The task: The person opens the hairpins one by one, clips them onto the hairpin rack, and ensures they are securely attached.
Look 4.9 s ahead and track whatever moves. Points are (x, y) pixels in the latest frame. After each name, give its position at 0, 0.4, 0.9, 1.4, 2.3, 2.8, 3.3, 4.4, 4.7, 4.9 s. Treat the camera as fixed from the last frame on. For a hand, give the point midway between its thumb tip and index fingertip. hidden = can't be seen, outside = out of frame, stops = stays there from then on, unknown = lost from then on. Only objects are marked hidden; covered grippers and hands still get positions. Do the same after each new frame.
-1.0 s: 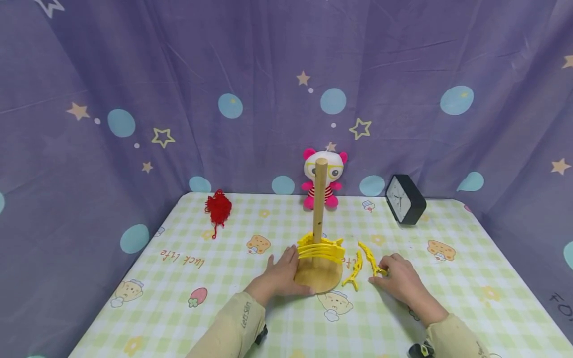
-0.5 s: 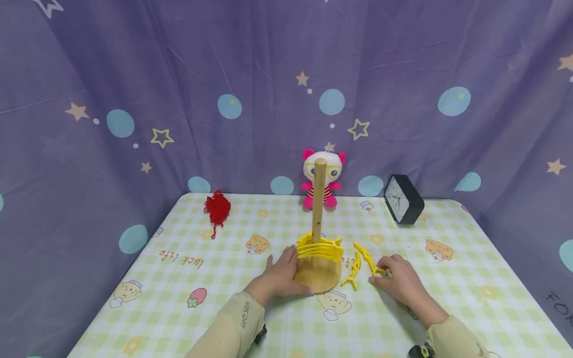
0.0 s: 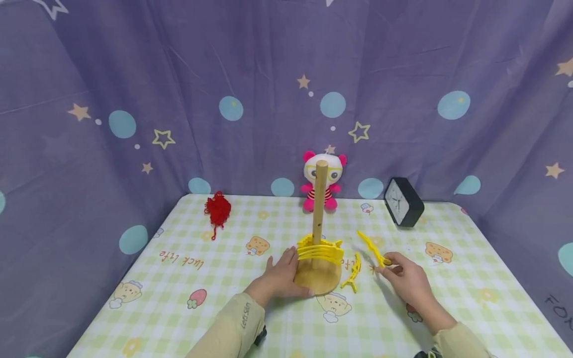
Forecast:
yellow plastic hairpin: (374, 251) (372, 237) (359, 236) (338, 233) (321, 235) (321, 241) stops
right hand: (374, 262) (378, 247) (369, 243) (348, 240) (330, 241) (333, 238) (351, 244) (342, 286) stops

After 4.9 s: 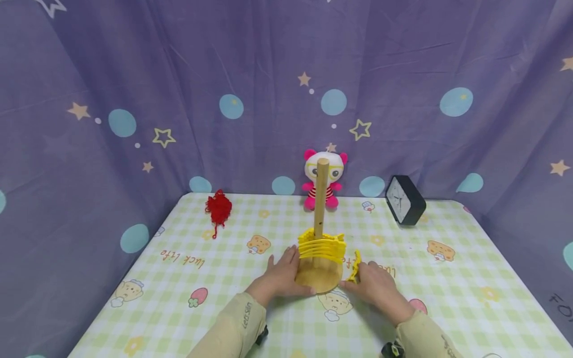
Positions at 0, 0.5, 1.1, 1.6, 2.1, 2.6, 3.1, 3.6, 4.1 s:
yellow plastic hairpin: (356, 267) (358, 265) (360, 256) (366, 244) (370, 235) (370, 229) (365, 229) (346, 232) (329, 229)
right hand: (343, 283) (348, 281) (358, 271) (370, 256) (373, 240) (380, 234) (379, 234) (361, 232) (338, 230)

